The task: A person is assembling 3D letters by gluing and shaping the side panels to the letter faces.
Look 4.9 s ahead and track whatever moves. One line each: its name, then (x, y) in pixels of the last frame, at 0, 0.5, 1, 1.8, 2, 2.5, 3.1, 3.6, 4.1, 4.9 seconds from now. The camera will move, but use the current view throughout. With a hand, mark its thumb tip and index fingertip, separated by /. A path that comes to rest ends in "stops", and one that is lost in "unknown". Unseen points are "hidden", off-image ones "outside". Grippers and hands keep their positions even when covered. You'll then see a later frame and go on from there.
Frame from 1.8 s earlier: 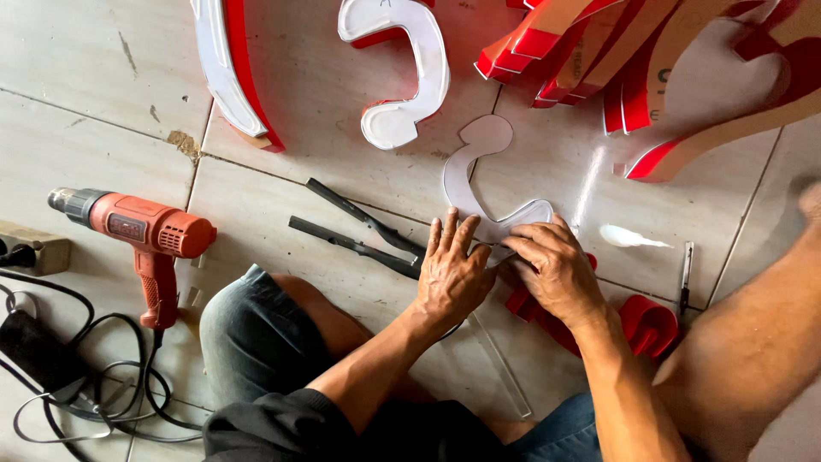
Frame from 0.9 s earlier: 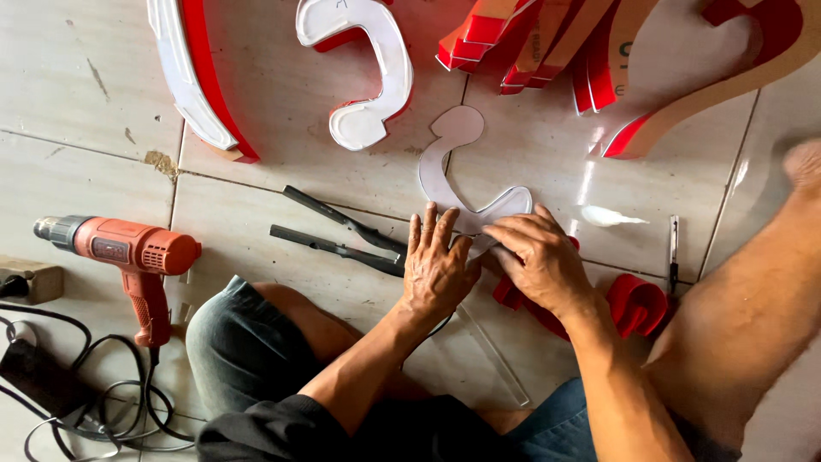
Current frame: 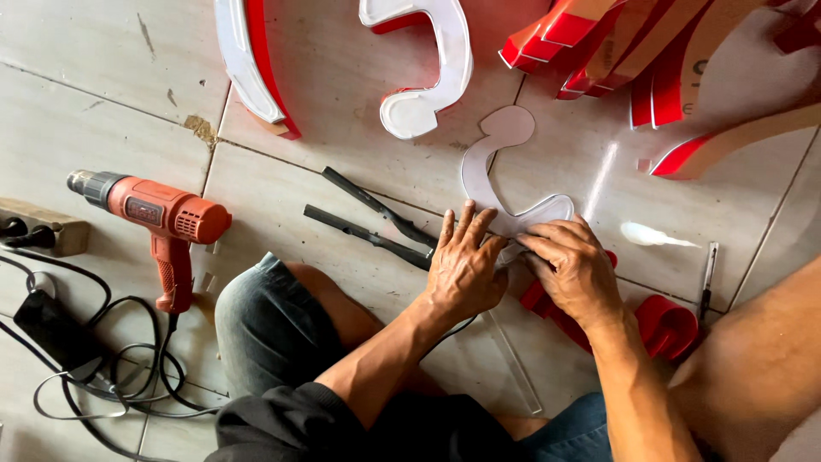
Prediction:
small white glue bottle: (645, 235) (645, 235) (648, 233) (629, 235) (613, 231) (586, 246) (558, 249) (570, 244) (556, 230) (652, 228)
left hand: (502, 276)/(503, 245) (510, 265)/(503, 248) (507, 262)/(503, 247) (506, 250)/(495, 249) (506, 251)/(495, 249) (505, 256)/(499, 248) (513, 258)/(507, 241) stops
right hand: (523, 256)/(517, 239) (542, 267)/(541, 242) (626, 252)/(644, 215) (602, 234)/(614, 215) (601, 244)/(614, 218) (617, 254)/(597, 234) (579, 254)/(562, 239) (596, 251)/(575, 233) (583, 218)/(563, 221) (629, 234)/(650, 217)

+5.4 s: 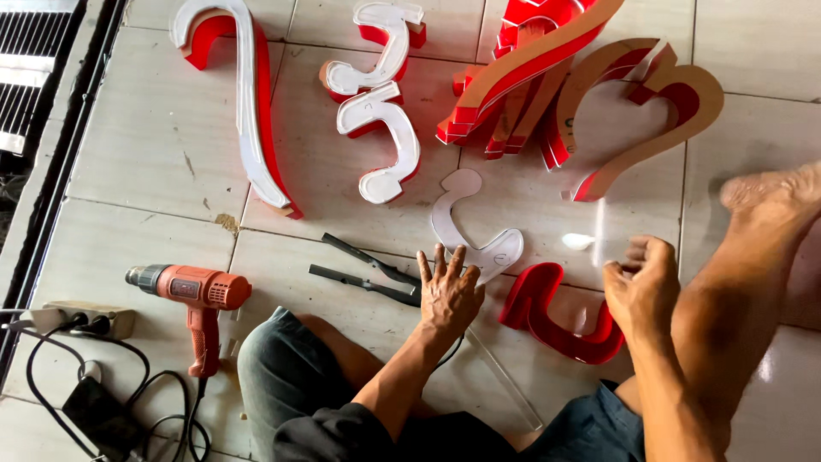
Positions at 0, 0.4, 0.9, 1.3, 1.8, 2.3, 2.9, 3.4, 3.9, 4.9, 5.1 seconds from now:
black hair straightener: (385, 281) (385, 281) (385, 281) (385, 281) (385, 281) (385, 281) (385, 281) (385, 281) (385, 281) (382, 272) (417, 266)
flat white letter face: (458, 245) (458, 245) (460, 246) (458, 246) (476, 243) (474, 254) stops
clear acrylic strip: (507, 381) (507, 381) (507, 381) (507, 381) (490, 352) hidden hidden hidden hidden hidden hidden
short clear acrylic strip: hidden hidden hidden hidden hidden hidden hidden (460, 332) (467, 325) (349, 242) (315, 235)
left hand: (480, 289)/(473, 276) (482, 290)/(475, 277) (483, 292)/(475, 275) (457, 271)/(471, 245) (470, 248)/(478, 245) (439, 335)/(441, 299) (462, 356)/(458, 354) (495, 363)/(471, 357) (474, 334)/(456, 340) (343, 255)/(340, 240) (317, 247)/(316, 233)
right hand: (617, 266)/(637, 243) (494, 275)/(490, 272) (488, 280)/(490, 272) (497, 325)/(530, 277) (496, 373)/(515, 363) (509, 369)/(515, 369) (527, 365)/(524, 367) (514, 367)/(517, 363) (478, 340)/(496, 353) (399, 304)/(406, 266) (422, 299)/(440, 266)

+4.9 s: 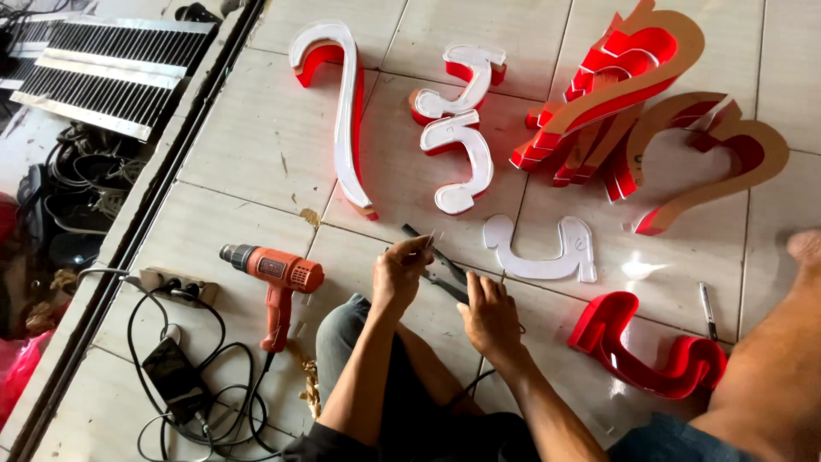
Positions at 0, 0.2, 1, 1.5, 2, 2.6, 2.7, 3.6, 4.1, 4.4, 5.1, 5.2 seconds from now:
orange heat gun: (278, 271) (278, 271) (278, 271) (278, 271) (280, 265) (368, 274) (400, 273) (424, 269) (421, 265) (410, 264) (424, 260) (414, 261)
black hair straightener: (449, 276) (486, 271) outside (727, 373) (550, 339) (605, 329) (597, 330) (536, 347) (528, 341) stops
short clear acrylic strip: (434, 239) (403, 230) (444, 275) stops
left hand: (427, 249)/(425, 237) (404, 241)/(403, 228) (530, 376)/(546, 375) (530, 371)/(535, 346) (300, 305)/(269, 287) (371, 310)/(337, 335) (399, 310)/(373, 327) (428, 301)/(394, 321) (425, 297)/(389, 319) (415, 295)/(382, 319) (428, 290)/(399, 314) (419, 291)/(384, 316)
right hand: (463, 306)/(475, 271) (491, 301)/(510, 273) outside/(795, 431) (734, 423)/(687, 372) (560, 376)/(574, 349) (626, 378)/(607, 384) (614, 375)/(600, 379) (546, 391)/(567, 352) stops

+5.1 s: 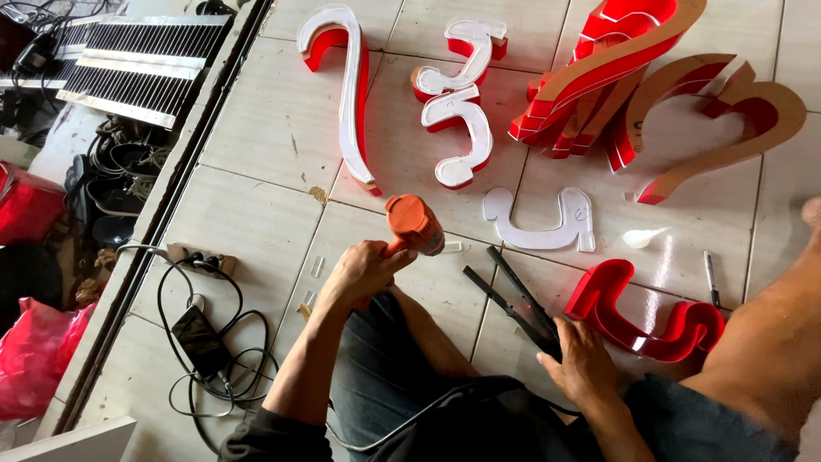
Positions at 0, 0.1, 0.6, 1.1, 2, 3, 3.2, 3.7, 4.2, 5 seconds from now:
orange heat gun: (410, 225) (401, 226) (426, 226) (403, 227) (417, 227) (414, 223) (437, 223) (399, 222) (433, 224) (410, 223)
black hair straightener: (521, 309) (521, 310) (523, 309) (522, 312) (522, 314) (537, 317) (537, 317) (527, 309) stops
left hand: (413, 251)/(387, 274) (404, 252)/(373, 275) (427, 251)/(402, 274) (406, 256)/(378, 277) (419, 254)/(395, 280) (419, 249)/(397, 275) (439, 255)/(417, 275) (403, 250)/(380, 277) (433, 250)/(410, 273) (411, 249)/(385, 274)
right hand: (541, 358)/(557, 319) (541, 358)/(557, 319) (542, 357)/(558, 320) (541, 357)/(558, 319) (542, 360)/(563, 317) outside (773, 234)/(767, 242) (561, 350)/(560, 326) stops

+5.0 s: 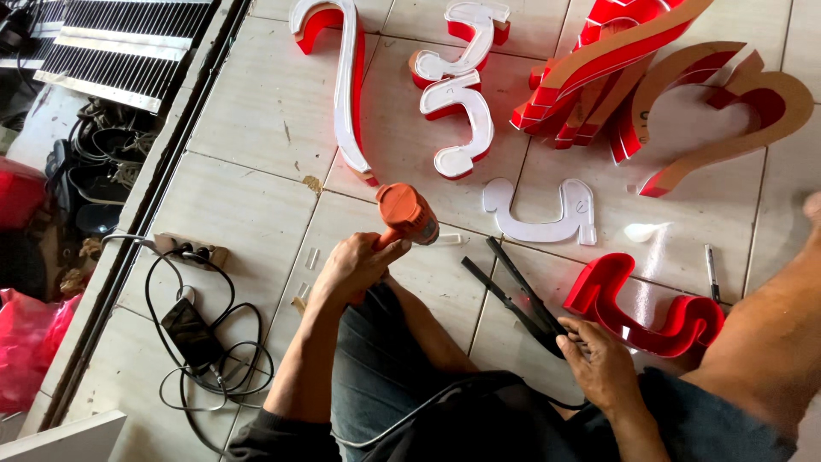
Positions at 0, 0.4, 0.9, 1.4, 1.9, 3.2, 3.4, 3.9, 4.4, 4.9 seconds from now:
orange heat gun: (405, 214) (436, 213) (399, 218) (425, 216) (416, 217) (417, 214) (424, 215) (437, 214) stops
left hand: (407, 241)/(380, 266) (436, 239)/(411, 264) (401, 245)/(371, 270) (425, 242)/(400, 266) (417, 243)/(388, 268) (419, 242)/(391, 267) (424, 242)/(396, 266) (437, 240)/(409, 264) stops

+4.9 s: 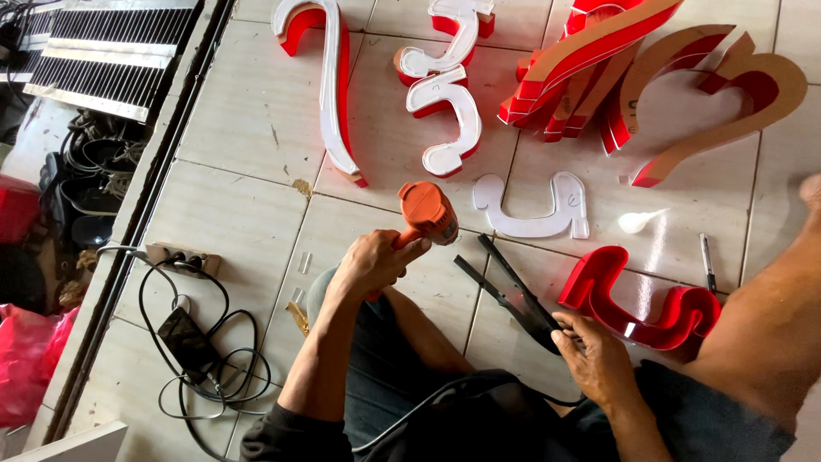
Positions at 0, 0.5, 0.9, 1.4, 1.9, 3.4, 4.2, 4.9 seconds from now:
orange heat gun: (427, 213) (413, 214) (399, 215) (378, 215) (400, 230) (307, 214) stops
black hair straightener: (514, 299) (512, 297) (510, 296) (510, 295) (502, 300) (541, 261) stops
red hollow letter shell: (634, 331) (634, 331) (634, 331) (634, 331) (634, 331) (636, 317) (555, 290) (541, 290)
short clear acrylic strip: (432, 237) (432, 237) (432, 237) (432, 237) (432, 237) (712, 228) (618, 253) (622, 258)
left hand: (427, 239)/(401, 265) (413, 240)/(388, 267) (400, 242)/(372, 269) (382, 245)/(350, 270) (391, 249)/(382, 273) (582, 305)/(613, 294) (558, 274)/(570, 237) (592, 264)/(584, 260)
right hand: (554, 337)/(554, 316) (554, 336)/(553, 316) (554, 336)/(553, 316) (543, 350)/(554, 306) (544, 355)/(550, 312) (730, 270)/(728, 260) (649, 263)/(642, 260) (625, 263)/(630, 259)

